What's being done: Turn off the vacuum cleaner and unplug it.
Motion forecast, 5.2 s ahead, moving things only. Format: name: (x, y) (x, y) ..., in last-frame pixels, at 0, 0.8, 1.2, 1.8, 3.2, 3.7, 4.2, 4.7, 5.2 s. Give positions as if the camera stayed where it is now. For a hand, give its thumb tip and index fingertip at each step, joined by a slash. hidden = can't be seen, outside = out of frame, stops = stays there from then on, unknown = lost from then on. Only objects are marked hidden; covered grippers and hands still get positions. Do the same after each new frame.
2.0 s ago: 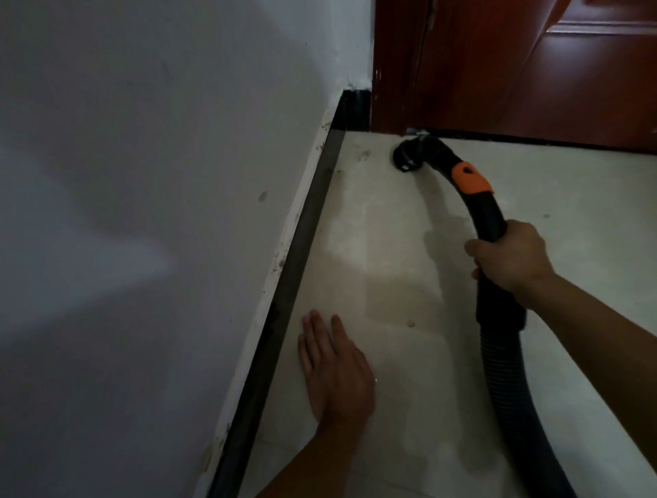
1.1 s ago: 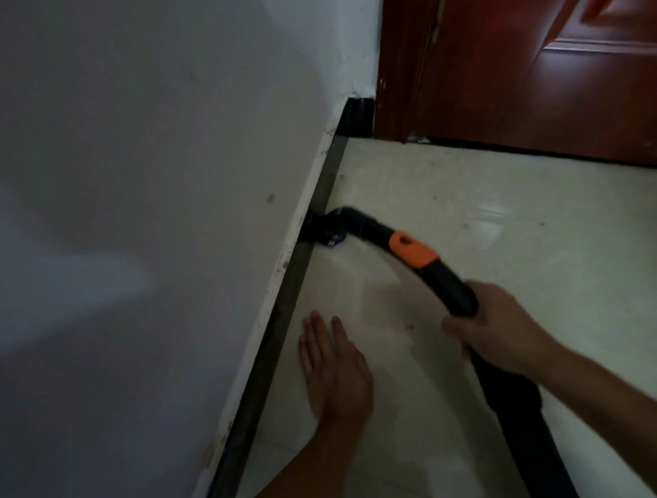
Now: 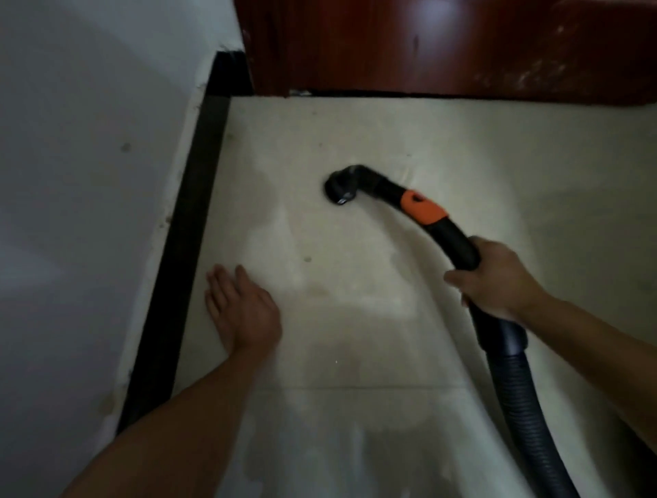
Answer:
black vacuum hose with orange-trimmed nozzle: (485, 293) outside outside outside hidden hidden hidden hidden hidden
left hand: (254, 292)/(239, 275) outside/(218, 479) outside outside unknown
right hand: (448, 278)/(457, 266) outside/(455, 484) outside outside unknown

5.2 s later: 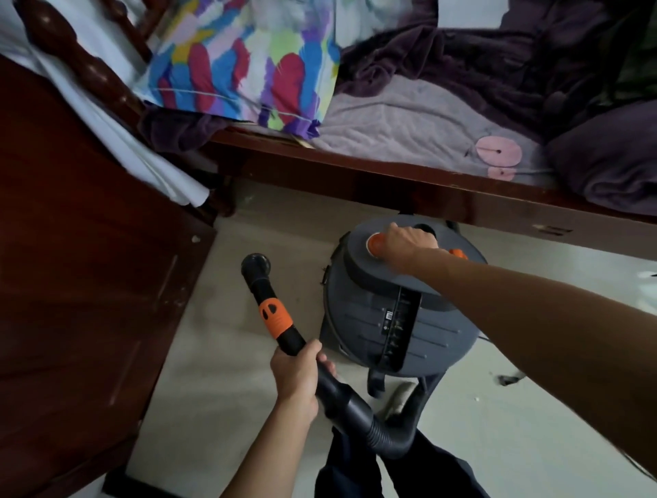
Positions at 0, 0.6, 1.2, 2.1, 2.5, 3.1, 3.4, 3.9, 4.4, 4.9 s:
black vacuum hose with orange-trimmed nozzle: (328, 390) (327, 358) (344, 367) (420, 375) (420, 375) (420, 375) hidden hidden hidden hidden
left hand: (318, 348)/(310, 348) (305, 315)/(305, 323) (333, 344)/(333, 342) (358, 375)/(360, 373) outside outside outside unknown
right hand: (389, 247)/(395, 236) (392, 415)/(403, 381) (391, 391)/(418, 402) (439, 444)/(458, 451) outside outside unknown

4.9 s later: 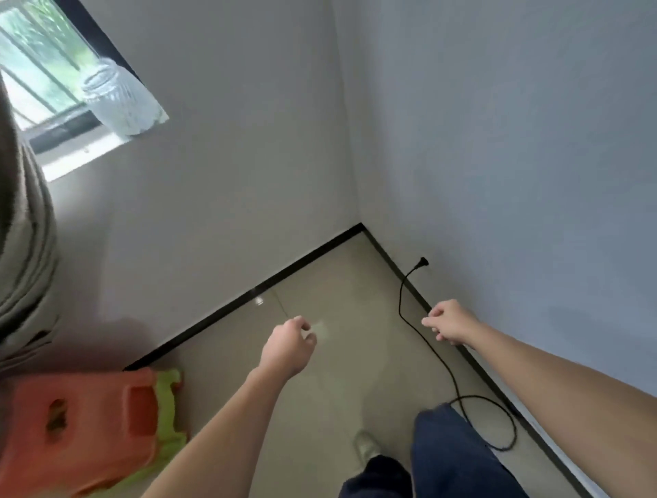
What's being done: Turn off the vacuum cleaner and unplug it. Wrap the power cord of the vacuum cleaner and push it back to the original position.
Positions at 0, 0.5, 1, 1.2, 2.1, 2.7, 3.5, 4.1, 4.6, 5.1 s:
black power cord with plug: (459, 398) (459, 398) (460, 399) (460, 402) (440, 383) (433, 370) outside outside outside outside
left hand: (311, 332)/(308, 329) (330, 262)/(331, 262) (346, 267)/(346, 269) (345, 267)/(346, 269) (349, 241)/(356, 239) (368, 239)/(381, 236) (516, 179)/(513, 191) outside outside outside
right hand: (428, 323)/(435, 325) (403, 275)/(404, 279) (412, 267)/(417, 275) (417, 271)/(414, 277) (374, 275)/(370, 276) (384, 290)/(385, 296) outside outside outside unknown

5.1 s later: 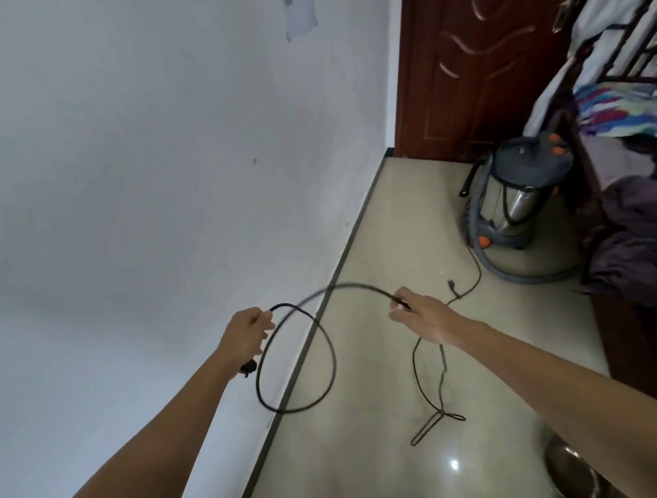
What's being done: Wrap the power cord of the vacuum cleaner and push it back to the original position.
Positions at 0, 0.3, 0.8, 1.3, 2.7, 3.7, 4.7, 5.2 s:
black power cord with plug: (344, 329) (368, 309) (375, 247) (413, 169) (416, 142) (469, 104) (466, 61) (473, 51)
left hand: (267, 312)/(269, 329) (321, 273)/(325, 288) (334, 185)/(326, 199) (347, 164)/(350, 175) (384, 86)/(383, 95) (463, 84)/(463, 88) (467, 49)/(461, 57) (478, 45)/(474, 42)
right hand: (390, 312)/(395, 313) (370, 280)/(370, 288) (446, 240)/(447, 248) (474, 213)/(476, 233) (513, 195)/(514, 203) (475, 87)/(483, 101) (477, 67)/(479, 74) (473, 44)/(475, 54)

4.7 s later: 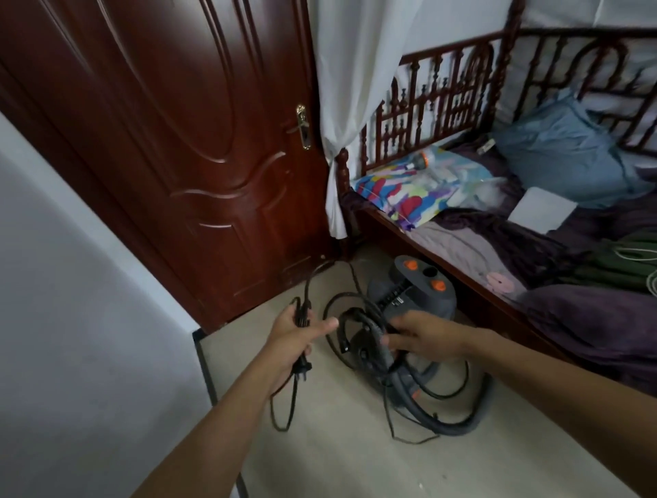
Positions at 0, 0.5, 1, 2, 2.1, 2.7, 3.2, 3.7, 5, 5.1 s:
black power cord with plug: (344, 334) (338, 305) (353, 261) (282, 170) (275, 174) (319, 241) (320, 225) (337, 221) (346, 208) (343, 217)
left hand: (338, 320)/(319, 319) (316, 268)/(307, 267) (339, 235)/(325, 231) (253, 122)/(246, 127) (246, 132)/(238, 136) (332, 233)/(326, 244) (324, 190)/(314, 191) (339, 205)/(342, 211) (360, 194)/(350, 190) (360, 211)/(354, 208)
right hand: (379, 339)/(395, 352) (353, 320)/(362, 323) (377, 272)/(389, 275) (353, 302)/(355, 303) (376, 316)/(376, 318) (350, 227)/(360, 236) (468, 329)/(473, 342) (396, 239)/(404, 246) (448, 279)/(449, 295) (435, 268)/(437, 277)

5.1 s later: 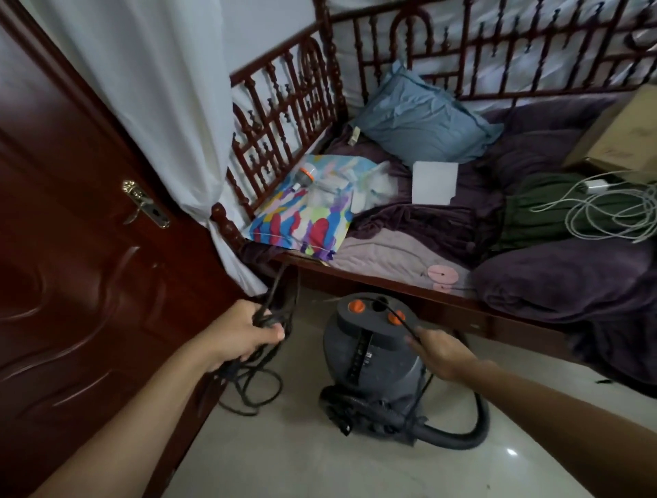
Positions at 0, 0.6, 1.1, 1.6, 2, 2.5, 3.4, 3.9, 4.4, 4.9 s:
black vacuum hose with orange-trimmed nozzle: (390, 419) (390, 419) (390, 419) (390, 419) (390, 419) (370, 434) (345, 450) (427, 495) outside outside
grey canister vacuum cleaner: (372, 359) (372, 359) (372, 359) (372, 359) (371, 358) (366, 371) (405, 426) (502, 482) outside outside
black power cord with plug: (262, 344) (314, 321) (353, 330) (379, 316) (381, 310) (384, 324) (448, 412) (577, 493) outside outside
left hand: (284, 334)/(274, 336) (310, 282)/(298, 288) (341, 307)/(338, 299) (348, 300)/(345, 290) (359, 304)/(350, 297) (361, 323)/(353, 309) (428, 389)/(432, 356) (536, 458)/(546, 411) outside outside
right hand: (405, 338)/(413, 348) (348, 275)/(342, 292) (376, 333)/(393, 342) (397, 306)/(408, 309) (397, 305)/(410, 307) (405, 328)/(415, 332) (398, 408)/(447, 446) (516, 479)/outside outside outside

